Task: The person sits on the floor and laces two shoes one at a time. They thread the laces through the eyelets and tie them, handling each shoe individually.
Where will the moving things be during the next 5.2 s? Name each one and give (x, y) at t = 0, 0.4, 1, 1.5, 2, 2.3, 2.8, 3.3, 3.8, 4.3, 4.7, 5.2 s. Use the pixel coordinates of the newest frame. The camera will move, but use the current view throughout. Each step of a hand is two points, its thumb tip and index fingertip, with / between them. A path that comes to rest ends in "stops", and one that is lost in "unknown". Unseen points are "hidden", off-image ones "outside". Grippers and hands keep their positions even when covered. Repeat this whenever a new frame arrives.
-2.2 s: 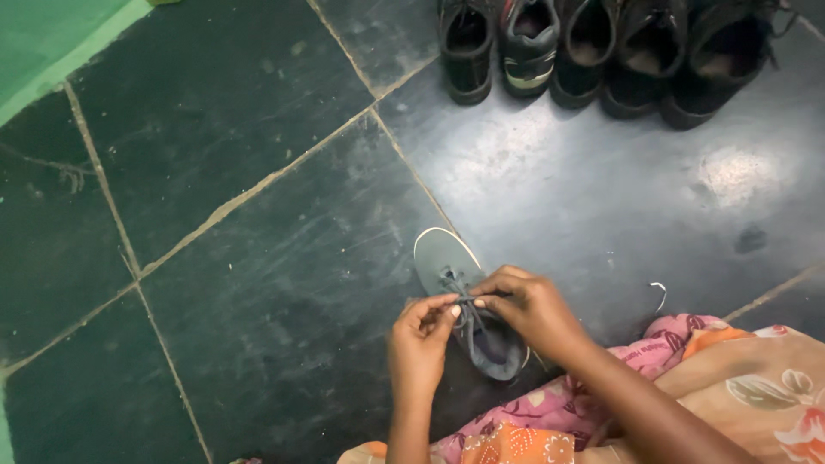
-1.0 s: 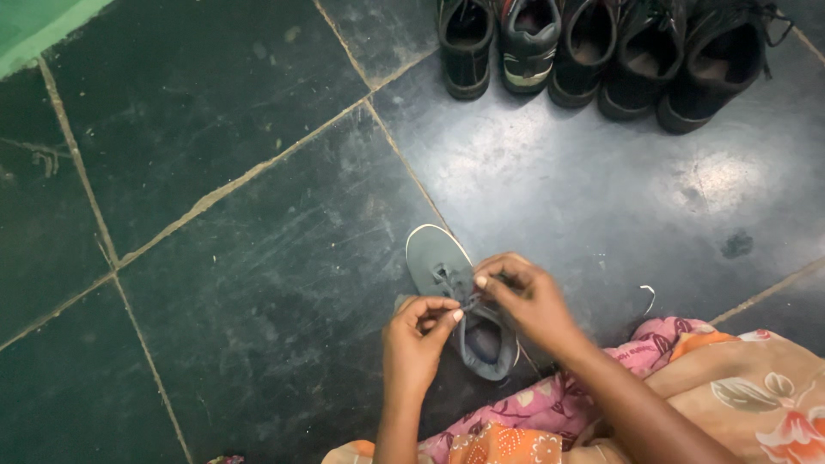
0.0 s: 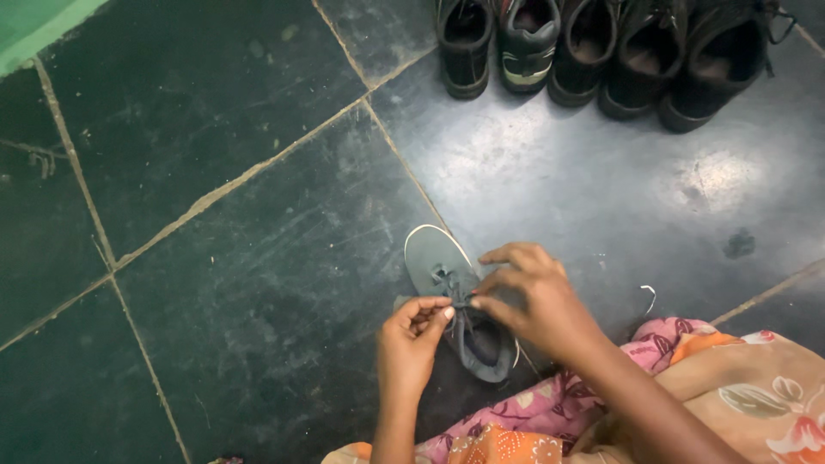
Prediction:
left hand: (449, 311)/(448, 303) (452, 312)/(446, 301) (439, 309)/(437, 308) (436, 306)/(432, 307) (405, 300)/(381, 276) (407, 299)/(396, 280) (448, 309)/(443, 298) (447, 306)/(443, 300) (450, 309)/(442, 299) (444, 303)/(440, 306) (436, 295)/(431, 299) (430, 311)/(410, 285)
right hand: (481, 307)/(485, 295) (490, 306)/(474, 289) (493, 297)/(502, 290) (498, 287)/(510, 287) (510, 273)/(512, 260) (534, 247)/(529, 238) (473, 302)/(465, 285) (496, 266)/(496, 247) (473, 313)/(480, 300) (468, 315)/(484, 311) (462, 327)/(473, 319) (492, 282)/(489, 260)

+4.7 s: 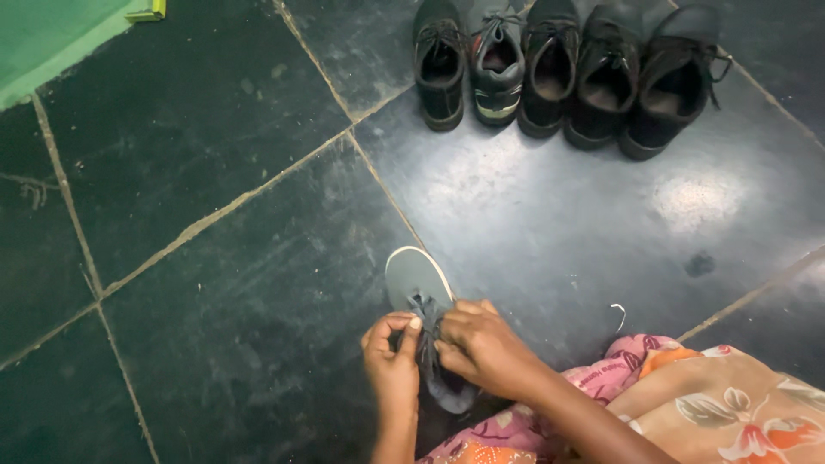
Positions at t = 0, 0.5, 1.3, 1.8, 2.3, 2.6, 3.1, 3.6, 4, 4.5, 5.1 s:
grey sneaker with red patches: (429, 327) (427, 339) (444, 347) (745, 238) outside (804, 94) (769, 104) stops
black leather lace-up shoe: (438, 63) (438, 63) (438, 63) (438, 63) (438, 63) (438, 63) (438, 63) (443, 79) (478, 193) (512, 315) (506, 293)
left hand: (418, 323)/(413, 327) (408, 341)/(388, 316) (467, 417)/(453, 378) (718, 336)/(754, 293) (818, 181)/outside (800, 145)/outside (565, 167)/(557, 115) (462, 158)/(439, 96) (510, 273)/(487, 220) (418, 427)/(390, 389) (485, 381)/(465, 354)
right hand: (441, 356)/(452, 347) (468, 312)/(465, 291) (704, 292)/(689, 275) outside outside outside outside/(823, 187) (773, 203)/(753, 190) (739, 212)/(721, 199) (620, 273)/(604, 263) (514, 313)/(526, 305)

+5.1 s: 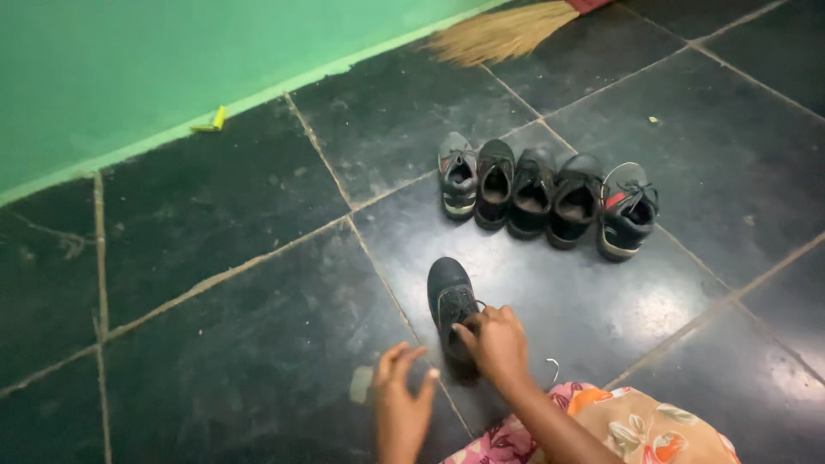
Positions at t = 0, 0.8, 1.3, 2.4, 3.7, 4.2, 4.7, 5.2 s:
black leather lace-up shoe: (454, 313) (424, 296) (426, 285) (425, 297) (426, 313) (424, 314) (424, 316) (423, 323)
left hand: (433, 374)/(420, 350) (437, 354)/(420, 343) (428, 357)/(422, 346) (432, 358)/(418, 322) (408, 350)/(403, 334) (419, 348)/(403, 319) (428, 349)/(412, 320) (421, 344)/(412, 334)
right hand: (459, 328)/(468, 324) (453, 347)/(457, 346) (439, 399)/(448, 385) (463, 309)/(459, 299) (485, 293)/(496, 294) (474, 302)/(479, 289) (438, 326)/(429, 311) (427, 337)/(421, 325)

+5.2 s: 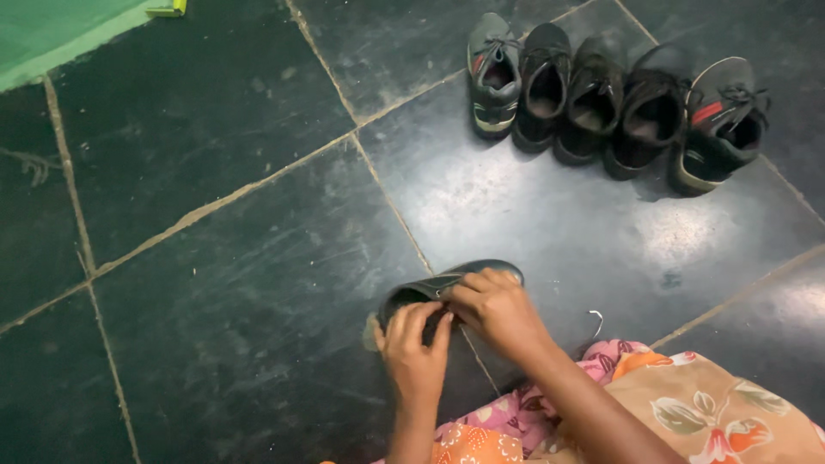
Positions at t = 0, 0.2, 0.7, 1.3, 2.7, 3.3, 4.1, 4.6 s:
left hand: (448, 317)/(437, 306) (445, 314)/(434, 304) (436, 312)/(430, 305) (425, 317)/(422, 308) (411, 309)/(407, 306) (420, 313)/(415, 310) (438, 319)/(419, 317) (428, 318)/(421, 316)
right hand: (456, 310)/(449, 296) (454, 308)/(455, 297) (449, 308)/(448, 299) (451, 307)/(447, 298) (449, 317)/(437, 298) (441, 323)/(447, 307) (447, 309)/(447, 301) (449, 313)/(449, 304)

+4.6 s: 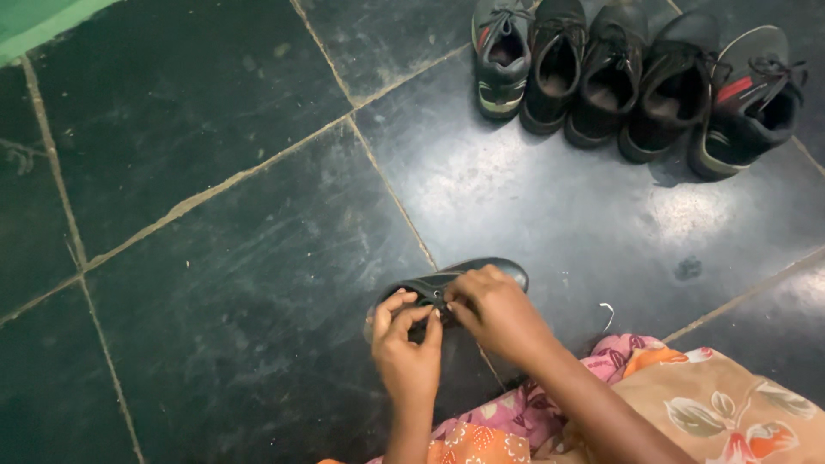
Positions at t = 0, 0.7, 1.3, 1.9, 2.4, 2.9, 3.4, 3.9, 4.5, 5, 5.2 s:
left hand: (434, 315)/(427, 313) (443, 314)/(425, 316) (416, 309)/(421, 315) (434, 318)/(429, 322) (429, 322)/(425, 317) (413, 328)/(418, 322) (403, 316)/(412, 314) (408, 303)/(397, 293) (431, 312)/(427, 305) stops

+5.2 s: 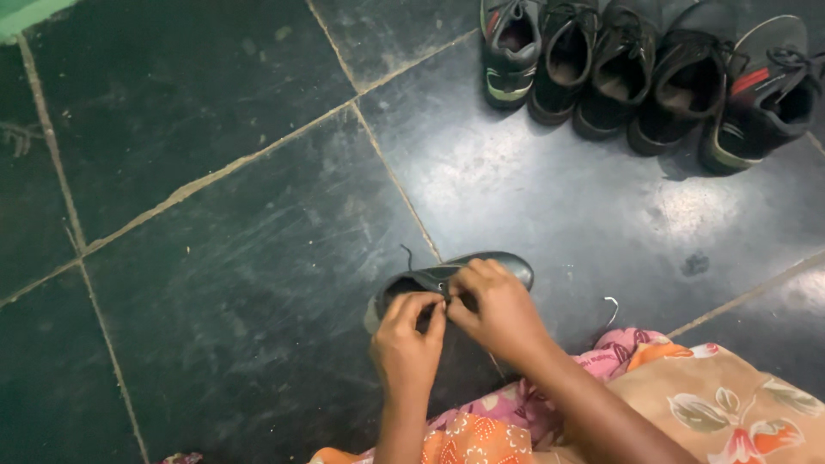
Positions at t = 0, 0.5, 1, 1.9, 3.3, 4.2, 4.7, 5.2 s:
right hand: (454, 304)/(459, 291) (456, 296)/(455, 286) (462, 284)/(464, 275) (481, 260)/(488, 275) (461, 308)/(464, 292) (458, 308)/(461, 293) (454, 301)/(451, 286) (457, 300)/(457, 289)

